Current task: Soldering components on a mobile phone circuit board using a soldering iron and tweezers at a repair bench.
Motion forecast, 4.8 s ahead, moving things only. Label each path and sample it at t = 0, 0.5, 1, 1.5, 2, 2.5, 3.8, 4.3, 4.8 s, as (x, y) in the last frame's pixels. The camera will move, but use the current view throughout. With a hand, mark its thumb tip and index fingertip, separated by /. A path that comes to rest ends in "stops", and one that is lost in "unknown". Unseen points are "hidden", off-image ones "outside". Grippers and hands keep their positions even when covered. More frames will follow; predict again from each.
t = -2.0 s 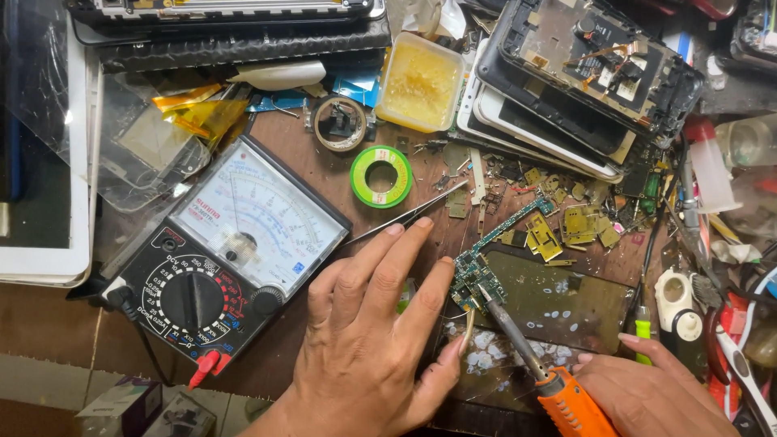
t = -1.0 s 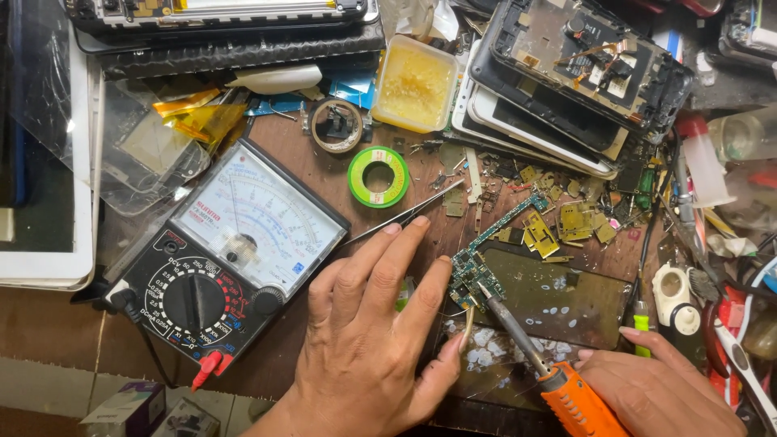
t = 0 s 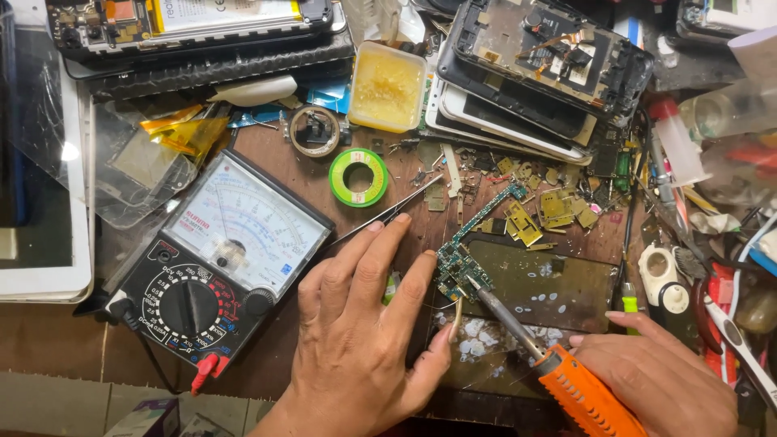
orange-handled soldering iron: (555, 368) (557, 367) (564, 368) (565, 367) (570, 367) (569, 372) (577, 376) stops
right hand: (598, 395)/(553, 363) (574, 398)/(562, 365) (569, 387)/(560, 362) (570, 383)/(566, 363) (579, 380)/(572, 363) (579, 392)/(572, 367) (586, 398)/(577, 371) (589, 380)/(583, 382) (593, 411)/(582, 382)

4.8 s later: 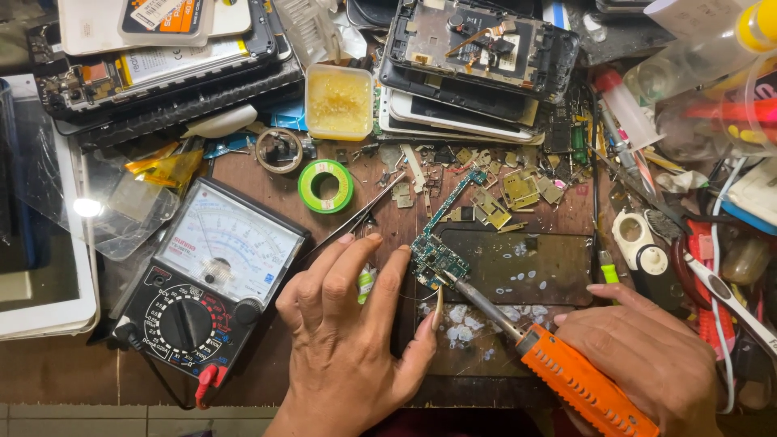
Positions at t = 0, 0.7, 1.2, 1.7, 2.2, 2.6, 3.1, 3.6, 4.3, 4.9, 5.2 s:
orange-handled soldering iron: (543, 351) (599, 342) (607, 334) (567, 358) (567, 351) (569, 350) (558, 351) (556, 351) (567, 348) (555, 345) (551, 354)
green phone circuit board: (437, 254) (439, 255) (448, 264) (450, 272) (445, 278) (438, 275) (440, 274) (442, 274) (444, 275) (433, 272) (429, 271)
left hand: (434, 312)/(406, 252) (434, 318)/(408, 258) (438, 329)/(412, 268) (440, 336)/(414, 274) (445, 334)/(412, 291) (436, 331)/(406, 270) (435, 334)/(412, 276) (439, 332)/(414, 282) (438, 334)/(415, 281) (430, 333)/(407, 265) (426, 334)/(399, 270)
right hand: (559, 377)/(556, 354) (592, 351)/(599, 318) (628, 370)/(637, 332) (588, 367)/(585, 344) (576, 362)/(584, 341) (566, 354)/(581, 351) (566, 351)/(571, 334) (566, 356)/(576, 336) (576, 357)/(578, 328) (588, 394)/(571, 328) (576, 404)/(557, 343)

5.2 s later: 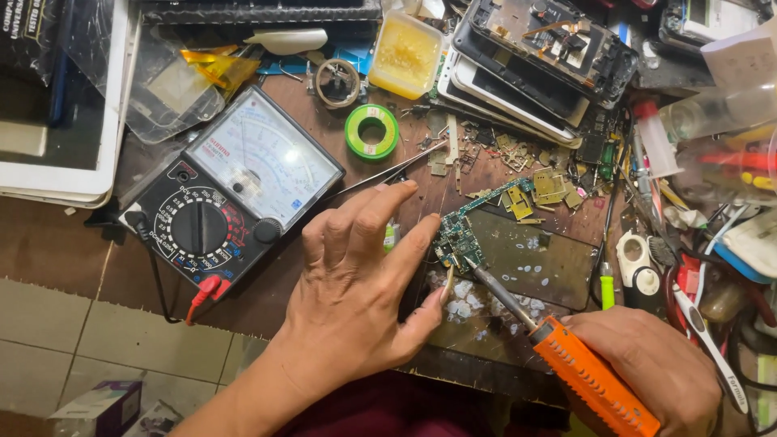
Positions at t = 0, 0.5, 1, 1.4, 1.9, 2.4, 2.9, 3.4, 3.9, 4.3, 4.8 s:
right hand: (569, 386)/(560, 329) (557, 338)/(544, 321) (560, 340)/(540, 318) (560, 352)/(541, 321) (559, 341)/(542, 329) (569, 342)/(553, 330) (567, 339)/(548, 331) (569, 345)/(555, 333) (567, 346)/(550, 325) (577, 354)/(550, 316) (578, 328)/(551, 326)

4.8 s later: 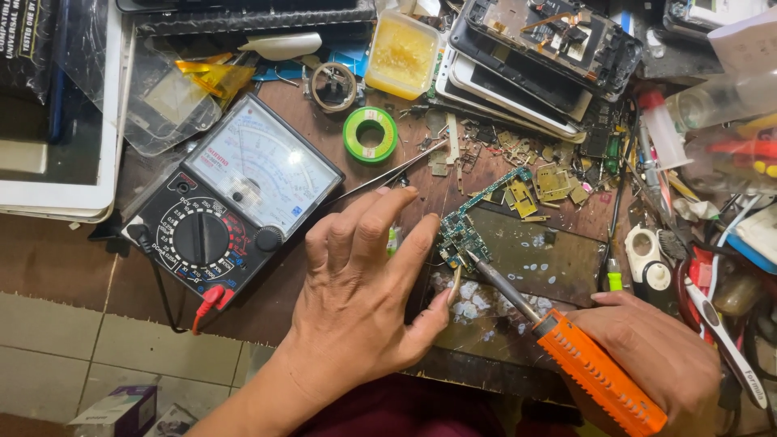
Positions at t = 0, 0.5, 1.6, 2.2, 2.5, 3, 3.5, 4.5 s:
green phone circuit board: (463, 233) (465, 232) (476, 231) (477, 234) (478, 234) (478, 234) (477, 233) (484, 226)
left hand: (449, 294)/(433, 225) (452, 290)/(437, 227) (460, 289)/(447, 221) (456, 289)/(448, 224) (460, 290)/(449, 226) (461, 289)/(448, 224) (460, 290)/(447, 225) (462, 288)/(451, 213)
right hand: (585, 327)/(557, 326) (588, 324)/(555, 326) (590, 349)/(563, 333) (593, 332)/(570, 336) (593, 349)/(567, 337) (591, 346)/(569, 333) (590, 338)/(568, 336) (589, 351)/(570, 337)

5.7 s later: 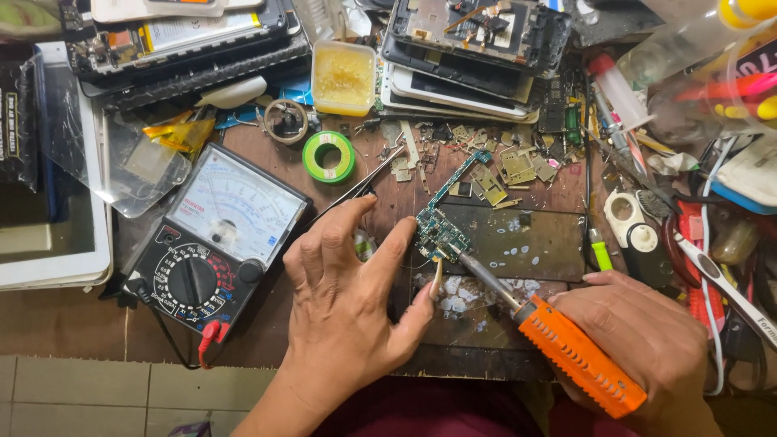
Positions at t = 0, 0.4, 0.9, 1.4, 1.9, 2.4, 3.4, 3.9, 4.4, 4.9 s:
orange-handled soldering iron: (538, 319) (541, 312) (541, 309) (538, 308) (536, 312) (528, 309) (529, 306) (529, 309) (596, 319) (572, 323)
left hand: (432, 284)/(412, 227) (430, 284)/(411, 229) (431, 281)/(411, 225) (431, 284)/(411, 227) (432, 282)/(409, 226) (431, 283)/(408, 226) (427, 283)/(407, 226) (428, 283)/(406, 226) (419, 294)/(400, 228) (419, 295)/(402, 225)
right hand: (554, 343)/(548, 310) (556, 323)/(551, 309) (561, 327)/(549, 308) (558, 328)/(547, 309) (558, 331)/(550, 314) (553, 328)/(543, 318) (540, 316)/(541, 306) (542, 311)/(539, 310) (580, 333)/(581, 305) (565, 356)/(564, 307)

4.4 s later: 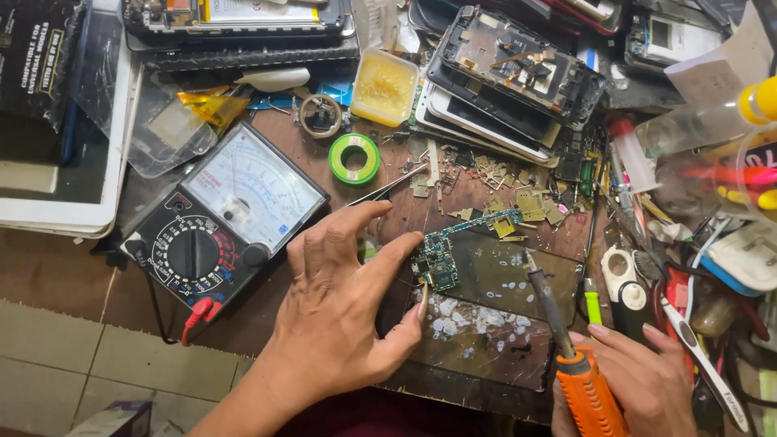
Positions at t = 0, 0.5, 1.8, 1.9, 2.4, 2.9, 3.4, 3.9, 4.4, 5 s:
orange-handled soldering iron: (575, 367) (550, 366) (530, 357) (520, 355) (532, 356) (530, 354) (531, 356) (529, 352) (522, 349) (718, 416)
green phone circuit board: (441, 254) (440, 254) (433, 252) (430, 251) (429, 252) (430, 252) (432, 252) (434, 253) (435, 253) (467, 261)
left hand: (420, 312)/(413, 244) (419, 313)/(417, 242) (416, 309)/(411, 244) (415, 309)/(410, 243) (416, 311)/(410, 242) (416, 310)/(410, 243) (418, 308)/(410, 245) (418, 308)/(410, 245) (422, 308)/(414, 243) (446, 318)/(438, 249)
right hand: (559, 377)/(564, 350) (539, 398)/(545, 350) (583, 361)/(580, 317) (548, 374)/(525, 341) (565, 368)/(538, 349) (545, 393)/(531, 364) (556, 378)/(532, 358) (549, 385)/(536, 364) (530, 385)/(523, 358) (689, 389)/(681, 375)

